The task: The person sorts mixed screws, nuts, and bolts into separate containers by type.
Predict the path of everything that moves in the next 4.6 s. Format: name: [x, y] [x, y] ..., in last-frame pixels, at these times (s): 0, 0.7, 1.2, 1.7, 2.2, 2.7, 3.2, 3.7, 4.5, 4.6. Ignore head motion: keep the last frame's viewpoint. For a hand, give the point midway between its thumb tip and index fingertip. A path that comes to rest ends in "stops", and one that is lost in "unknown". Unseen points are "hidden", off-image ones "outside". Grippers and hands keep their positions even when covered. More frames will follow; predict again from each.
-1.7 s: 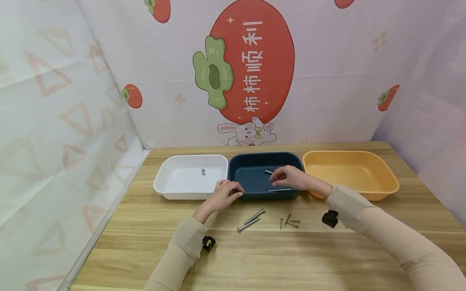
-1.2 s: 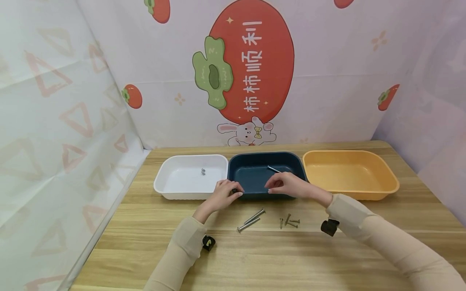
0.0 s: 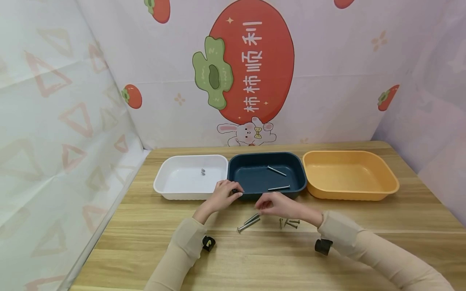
long silver bolt: [249, 225] [249, 225] [249, 225] [249, 225] [251, 229] [252, 232] [253, 232] [254, 230] [256, 219] [257, 218]
right hand: [257, 213] [254, 221] [253, 225] [251, 227] [253, 229] [254, 233] [255, 233] [256, 231] [259, 221] [259, 219]

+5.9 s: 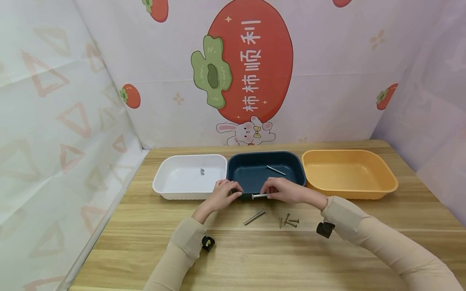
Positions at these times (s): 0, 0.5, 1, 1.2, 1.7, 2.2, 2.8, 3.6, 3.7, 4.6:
long silver bolt: [262, 196] [264, 188] [266, 183] [266, 182] [267, 186] hidden hidden hidden hidden hidden
right hand: [264, 197] [267, 189] [269, 184] [270, 183] [269, 179] [269, 182] [265, 189] [261, 205] [261, 206] [258, 215]

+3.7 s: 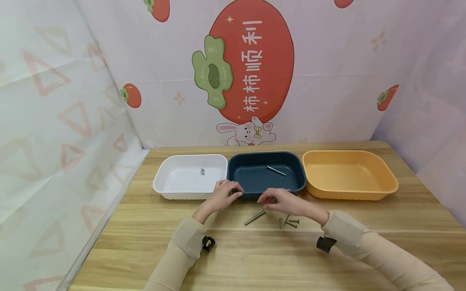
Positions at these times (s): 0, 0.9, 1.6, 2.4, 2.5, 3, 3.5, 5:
long silver bolt: [255, 217] [255, 217] [255, 217] [255, 217] [255, 217] [255, 219] [256, 223] [264, 209]
right hand: [261, 206] [258, 215] [257, 218] [258, 218] [258, 218] [259, 220] [259, 223] [268, 210]

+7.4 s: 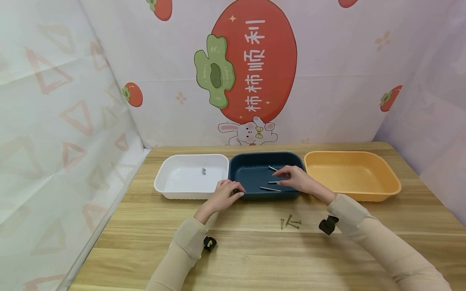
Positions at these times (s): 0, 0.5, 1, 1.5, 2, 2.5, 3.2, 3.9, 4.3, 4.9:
left hand: [244, 194] [244, 194] [250, 194] [265, 204] [274, 211] [279, 219] [283, 220] [284, 222] stops
right hand: [277, 180] [285, 183] [298, 186] [315, 186] [332, 189] [345, 190] [355, 192] [358, 193] stops

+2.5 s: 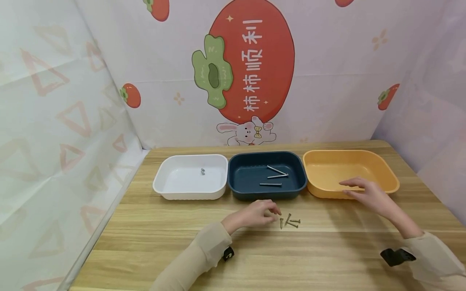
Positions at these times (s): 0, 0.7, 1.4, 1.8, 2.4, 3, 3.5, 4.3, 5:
short brass screw: [281, 223] [281, 223] [281, 223] [281, 223] [283, 222] [283, 222] [292, 217] [303, 203] [312, 191]
left hand: [279, 219] [283, 219] [283, 221] [284, 223] [283, 225] [283, 223] [289, 219] [303, 205] [312, 192]
right hand: [344, 189] [354, 190] [357, 191] stops

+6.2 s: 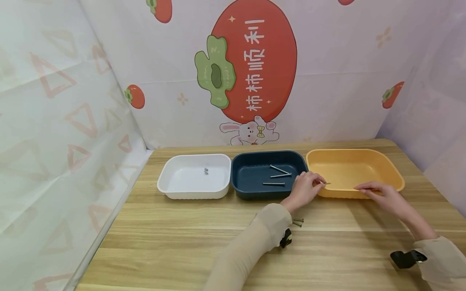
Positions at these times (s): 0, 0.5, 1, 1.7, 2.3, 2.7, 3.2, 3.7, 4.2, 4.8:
short brass screw: [327, 184] [323, 166] stops
left hand: [328, 185] [327, 183] [323, 189] [308, 206] [293, 211] [285, 213] [280, 214] [280, 214] [278, 218] [277, 220]

